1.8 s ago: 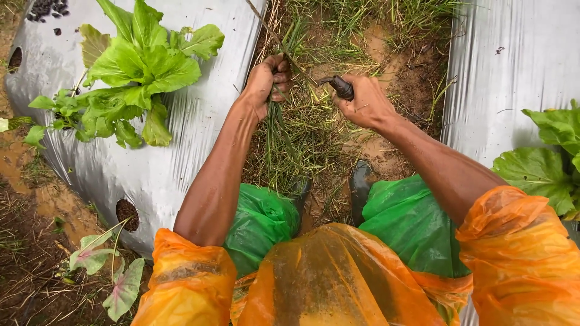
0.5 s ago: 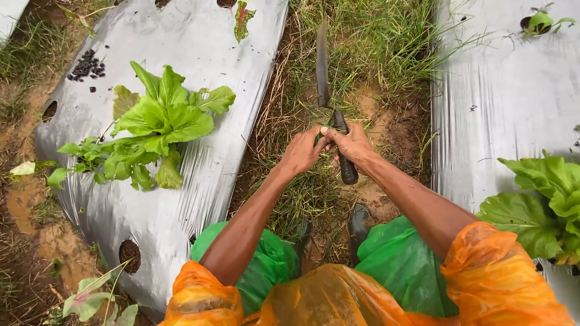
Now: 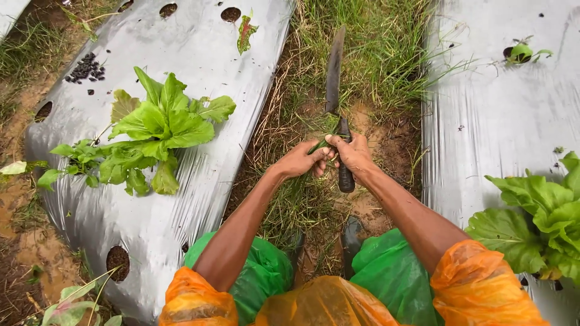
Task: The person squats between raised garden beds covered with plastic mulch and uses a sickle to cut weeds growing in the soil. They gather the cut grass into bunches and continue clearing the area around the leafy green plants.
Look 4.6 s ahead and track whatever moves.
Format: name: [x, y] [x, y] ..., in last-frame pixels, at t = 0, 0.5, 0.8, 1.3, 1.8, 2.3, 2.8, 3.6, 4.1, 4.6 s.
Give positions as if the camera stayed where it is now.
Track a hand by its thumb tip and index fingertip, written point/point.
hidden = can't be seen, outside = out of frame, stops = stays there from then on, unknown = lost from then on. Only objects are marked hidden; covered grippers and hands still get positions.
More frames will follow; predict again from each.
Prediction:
sickle with black handle: [334, 109] [354, 103] [354, 110] [350, 121] [333, 140] [323, 150] [324, 152] [320, 138] [321, 144] [319, 147]
bunch of green grass blades: [321, 145] [329, 141] [332, 146] [329, 135] [288, 108] [295, 120] [301, 142] [279, 110] [290, 114] [301, 136]
left hand: [325, 150]/[328, 158] [323, 150]/[326, 156] [331, 157]/[332, 152] [312, 149]/[314, 149] [280, 124]/[288, 127] [289, 133]/[292, 139] [299, 147]/[303, 151] [272, 122]/[278, 127] [284, 128]/[284, 132] [302, 143]/[301, 150]
right hand: [328, 140]/[332, 142] [342, 129]/[346, 134] [347, 136]/[352, 141] [349, 144]/[357, 143] [339, 161]/[342, 160] [339, 173]/[344, 171] [338, 170]/[346, 175] [336, 152]/[344, 156] [338, 155]/[346, 157] [338, 163]/[348, 166]

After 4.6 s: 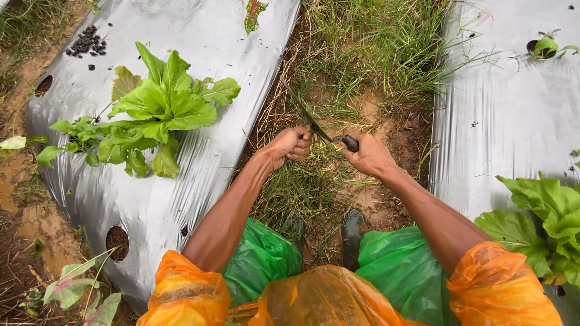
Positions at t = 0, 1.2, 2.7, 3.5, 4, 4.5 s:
sickle with black handle: [326, 138] [348, 118] [409, 105] [373, 102] [350, 112] [347, 113]
bunch of green grass blades: [308, 125] [313, 123] [371, 139] [355, 152] [338, 150] [305, 119]
left hand: [309, 132]/[308, 140] [305, 138]/[303, 133] [300, 139]/[301, 140] [324, 141]/[320, 130] [334, 153]/[332, 146] [295, 139]/[295, 135]
right hand: [345, 155]/[355, 158] [347, 141]/[351, 151] [393, 129]/[393, 136] [361, 134]/[365, 140] [349, 141]/[348, 147] [345, 138]/[353, 142]

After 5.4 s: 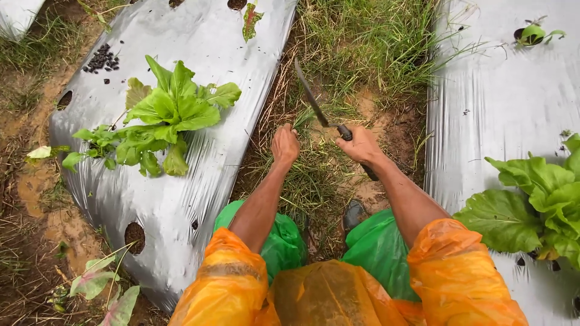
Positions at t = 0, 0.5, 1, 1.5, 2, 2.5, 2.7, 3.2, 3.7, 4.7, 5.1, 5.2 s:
sickle with black handle: [325, 122] [337, 122] [336, 118] [346, 124] [350, 148] [337, 119] [336, 114] [351, 149] [357, 150] [368, 163] [358, 161] [355, 148]
bunch of green grass blades: [301, 120] [303, 124] [306, 120] [310, 120] [318, 112] [316, 117] [318, 126] [318, 118] [303, 126] [305, 146] stops
left hand: [291, 133]/[292, 134] [293, 139]/[292, 138] [295, 137]/[293, 135] [297, 135]/[297, 134] [300, 125]/[303, 126] [306, 135]/[305, 133] [311, 142]/[307, 140] [306, 135]/[303, 139] [293, 147]/[286, 143] [293, 158]/[293, 149] [296, 158]/[295, 151] [296, 158]/[296, 153]
right hand: [337, 146]/[346, 149] [349, 145]/[354, 147] [344, 140]/[352, 141] [358, 147]/[366, 148] [364, 164]/[376, 162] [350, 140]/[358, 141] [345, 135]/[355, 136] [363, 165]/[378, 162] [371, 163]/[380, 154] [382, 177]/[386, 176] [373, 173]/[379, 171] [369, 164]/[376, 162]

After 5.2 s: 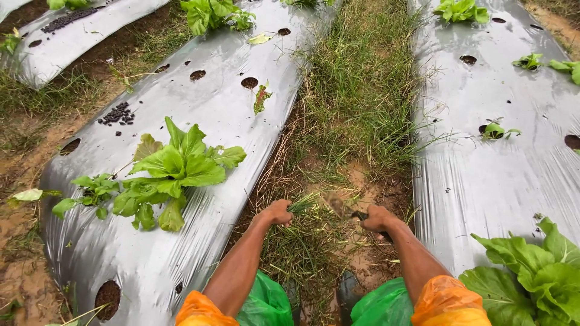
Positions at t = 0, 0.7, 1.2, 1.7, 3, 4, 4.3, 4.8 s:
sickle with black handle: [348, 213] [351, 209] [353, 216] [354, 221] [387, 215] [374, 206] [383, 205] [357, 206]
bunch of green grass blades: [301, 205] [317, 210] [283, 188] [279, 220] stops
left hand: [292, 218]/[292, 213] [306, 225]/[305, 225] [281, 209]/[276, 197] [213, 247]/[216, 235] [342, 219]/[341, 201] [290, 200]/[285, 199] [286, 208]/[285, 208] [288, 234]/[286, 234]
right hand: [362, 229]/[368, 228] [358, 227]/[369, 226] [359, 229]/[369, 230] [362, 235]/[374, 240] [386, 240]/[392, 239] [366, 215]/[371, 211] [377, 211]/[381, 212] [355, 222]/[359, 224]

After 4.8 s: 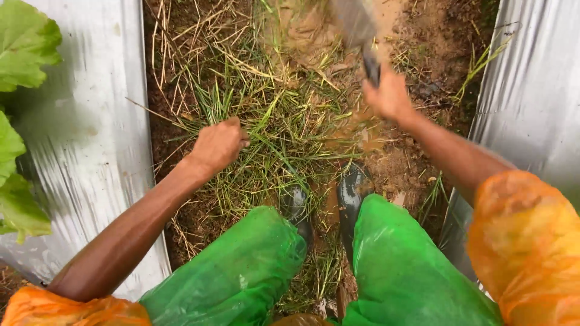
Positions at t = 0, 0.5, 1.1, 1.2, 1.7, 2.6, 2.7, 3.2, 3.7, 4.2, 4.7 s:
sickle with black handle: [364, 38] [325, 55] [337, 95] [360, 83] [385, 43] [335, 103] [332, 97] [329, 98] [397, 42] [400, 41] [353, 65]
clump of weeds with pale stalk: hidden hidden hidden hidden [275, 79] [144, 103] [137, 116] [210, 122] [251, 111] [274, 121] [267, 107]
left hand: [241, 142]/[238, 143] [255, 151]/[252, 152] [269, 102]/[270, 60] [288, 111]/[283, 59] [271, 99]/[260, 89] [187, 128]/[158, 94] [186, 145]/[161, 103] [261, 163]/[200, 87] [283, 171]/[220, 90] [298, 178]/[269, 116] [286, 144]/[262, 88]
right hand: [360, 77]/[367, 75] [342, 99]/[346, 94] [355, 144]/[360, 133] [364, 130]/[373, 123] [398, 110]/[400, 111] [287, 168]/[290, 170] [285, 172]/[292, 166] [268, 205]/[305, 169] [311, 136]/[340, 120] [312, 122]/[342, 108] [297, 151]/[319, 133]

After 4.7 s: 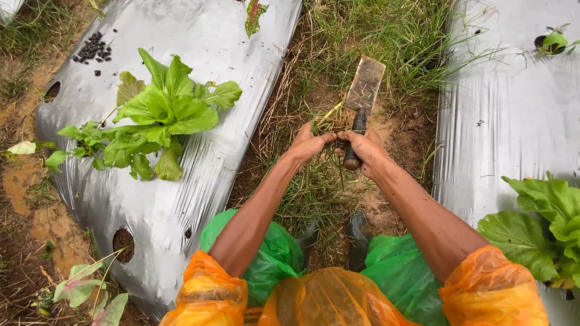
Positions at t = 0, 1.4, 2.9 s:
sickle with black handle: [362, 107] [375, 86] [358, 161]
clump of weeds with pale stalk: [328, 123] [302, 111] [302, 114]
left hand: [331, 142]/[324, 123] [312, 130]/[297, 113] [318, 130]/[296, 116]
right hand: [339, 134]/[346, 136] [367, 128]/[377, 120] [365, 176]/[375, 174]

